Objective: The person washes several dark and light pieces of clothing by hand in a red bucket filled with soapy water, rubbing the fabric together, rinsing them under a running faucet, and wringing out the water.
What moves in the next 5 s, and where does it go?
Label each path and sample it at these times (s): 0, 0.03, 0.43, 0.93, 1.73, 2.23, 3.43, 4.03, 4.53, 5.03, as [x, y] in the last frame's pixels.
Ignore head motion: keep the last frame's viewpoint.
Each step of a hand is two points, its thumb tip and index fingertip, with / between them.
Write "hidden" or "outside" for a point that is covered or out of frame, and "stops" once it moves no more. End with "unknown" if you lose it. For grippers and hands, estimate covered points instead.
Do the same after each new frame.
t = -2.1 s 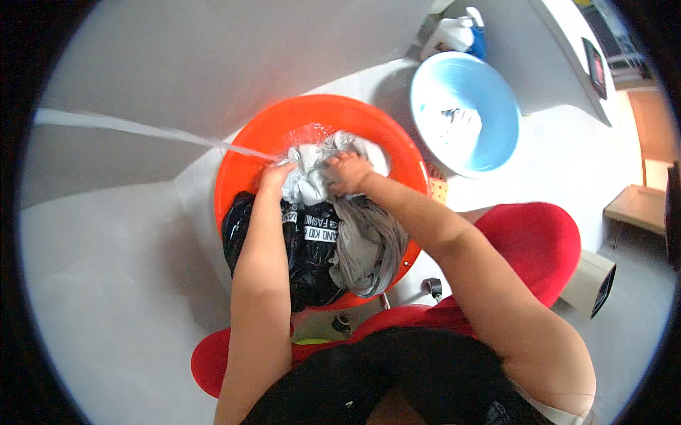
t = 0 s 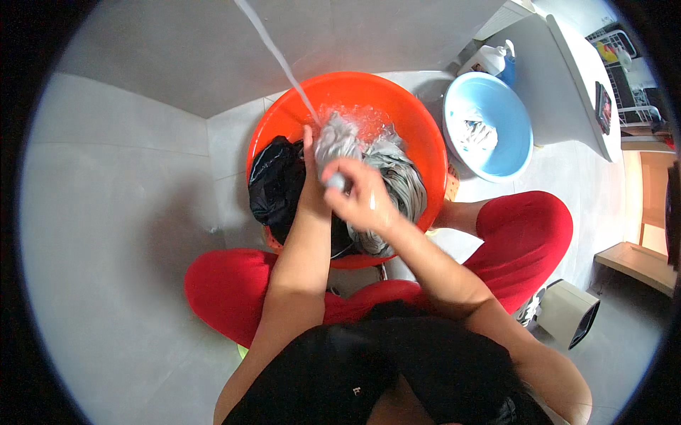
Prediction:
small light grey garment: [336, 147] [334, 155] [342, 129] [338, 149] [330, 142] [338, 136] [345, 140] [325, 148] [348, 139] [336, 160]
left hand: [309, 128]/[340, 121] [310, 127]/[340, 120] [338, 122]/[337, 113] [332, 146]/[320, 146] [298, 128]/[331, 118] [321, 122]/[329, 119] [299, 118]/[345, 109] [283, 174]/[323, 143] [366, 194]/[371, 161] [369, 188]/[364, 172]
right hand: [330, 187]/[327, 172] [328, 207]/[325, 190] [334, 108]/[345, 115] [348, 174]/[345, 163] [297, 193]/[303, 143] [354, 100]/[363, 105] [346, 185]/[327, 145] [382, 143]/[339, 131] [319, 126]/[328, 128] [333, 167]/[333, 157]

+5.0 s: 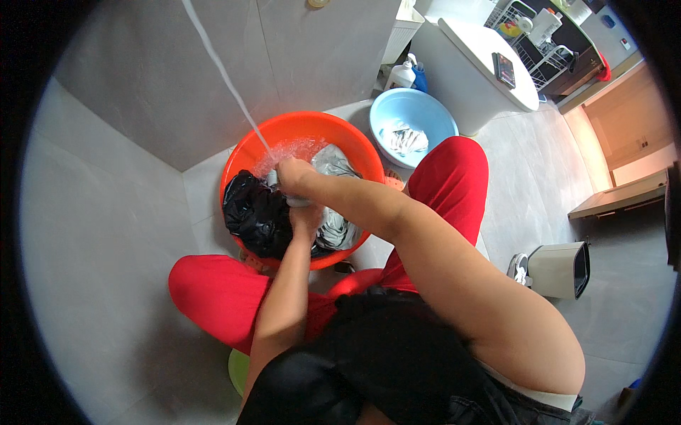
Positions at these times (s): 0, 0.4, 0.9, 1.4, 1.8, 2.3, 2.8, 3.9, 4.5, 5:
small light grey garment: [292, 191] [316, 173] [399, 134] stops
large grey garment: [336, 212] [336, 212] [336, 212] [315, 137] [312, 168] [317, 183] [320, 175] [318, 191] [317, 173] [316, 186]
black garment with white lettering: [259, 215] [259, 215] [259, 215] [270, 211] [264, 207] [290, 221] stops
left hand: [320, 202]/[313, 190] [345, 189]/[328, 173] [298, 180]/[283, 169] [315, 223]/[299, 213] [318, 216]/[302, 213] [292, 169]/[274, 155] [278, 157]/[293, 158] [299, 182]/[290, 180] [283, 167]/[290, 165] [306, 194]/[297, 186]
right hand: [284, 182]/[283, 176] [304, 164]/[305, 149] [330, 199]/[352, 167] [313, 124]/[314, 105] [338, 169]/[343, 154] [329, 199]/[314, 186] [295, 168]/[293, 159] [306, 170]/[305, 160] [282, 174]/[293, 171] [315, 196]/[307, 179]

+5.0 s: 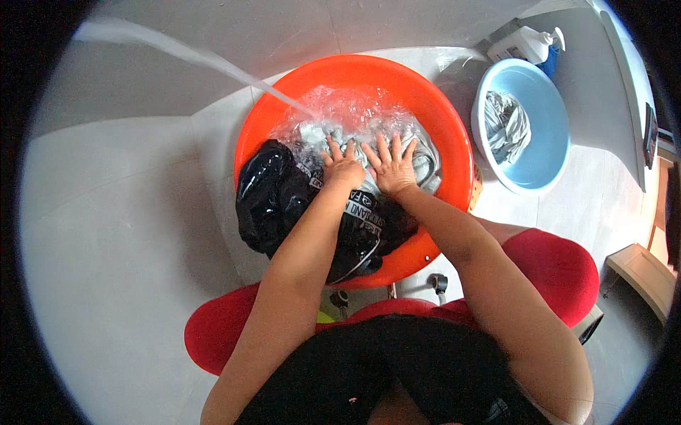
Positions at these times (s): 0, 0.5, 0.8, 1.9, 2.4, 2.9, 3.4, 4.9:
large grey garment: [372, 154] [363, 149] [367, 155] [356, 174] [352, 188] [373, 168] [375, 156] [376, 141]
left hand: [357, 162]/[347, 144] [330, 141]/[335, 131] [331, 133]/[338, 100] [390, 254]/[387, 231] [313, 126]/[358, 128] [331, 155]/[309, 142] [355, 149]/[331, 124] [354, 143]/[340, 130]
right hand: [370, 170]/[363, 145] [375, 129]/[364, 99] [370, 140]/[358, 121] [393, 130]/[424, 117] [329, 260]/[324, 240] [401, 124]/[406, 112] [380, 142]/[361, 118] [374, 150]/[379, 135]

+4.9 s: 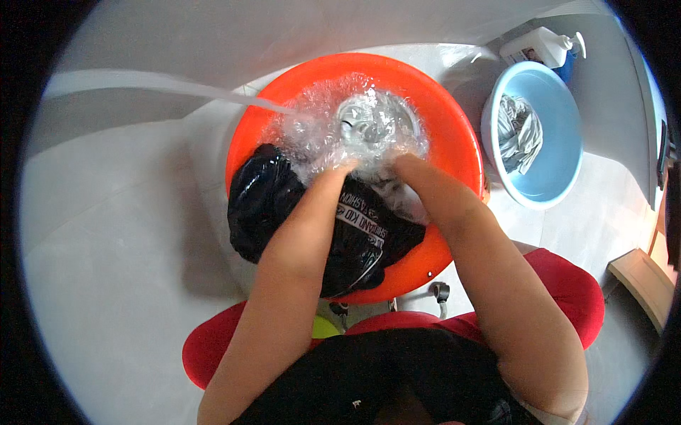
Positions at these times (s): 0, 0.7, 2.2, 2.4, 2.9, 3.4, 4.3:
large grey garment: [376, 143] [388, 241] [336, 323] [412, 404] outside [372, 149] [354, 171]
left hand: [352, 147]/[337, 133] [457, 52]/outside [252, 325]/[231, 253] unknown
right hand: [373, 152]/[379, 137] [344, 217]/[315, 49] [369, 322]/[227, 155] [336, 285]/[328, 196] outside [391, 140]/[388, 96] [321, 230]/[312, 191]

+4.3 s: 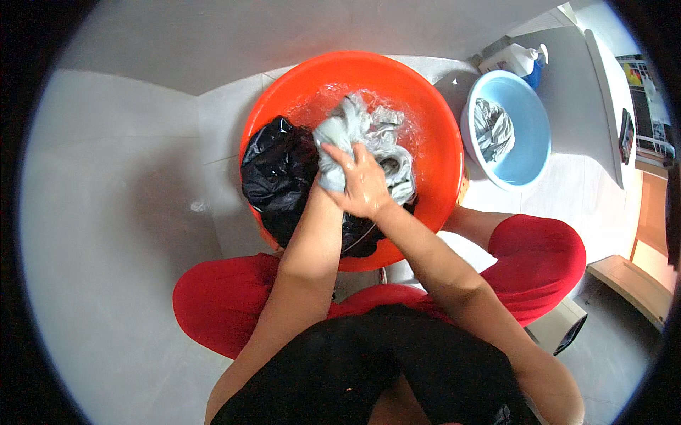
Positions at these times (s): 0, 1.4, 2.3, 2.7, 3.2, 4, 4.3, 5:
large grey garment: [362, 143] [379, 142] [370, 149] [368, 142] [371, 133] [369, 145] [363, 132] [441, 103]
left hand: [333, 117]/[355, 113] [356, 125]/[377, 126] [349, 145]/[341, 132] [319, 108]/[352, 104] [327, 121]/[347, 115] [341, 139]/[338, 138] [312, 107]/[292, 84] [495, 127]/[538, 39]
right hand: [331, 185]/[330, 147] [358, 104]/[373, 97] [361, 138]/[356, 122] [336, 186]/[326, 159] [335, 143]/[349, 116] [372, 142]/[366, 131] [387, 150]/[386, 127] [388, 169]/[409, 105]

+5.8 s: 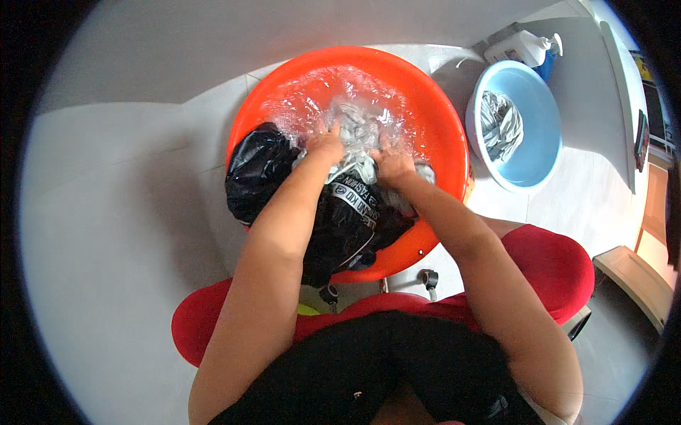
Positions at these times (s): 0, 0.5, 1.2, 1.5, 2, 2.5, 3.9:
large grey garment: [360, 147] [348, 150] [366, 132] [363, 147] [350, 147] [351, 129] [387, 201]
left hand: [335, 144]/[336, 114] [315, 112]/[344, 99] [345, 137]/[338, 120] [349, 124]/[337, 107] [306, 112]/[342, 106] [342, 132]/[323, 122] [395, 285]/[408, 262]
right hand: [378, 166]/[366, 143] [316, 193]/[321, 161] [360, 154]/[361, 129] [366, 126]/[363, 113] [307, 197]/[310, 153] [373, 128]/[374, 108] [387, 70]/[348, 92]

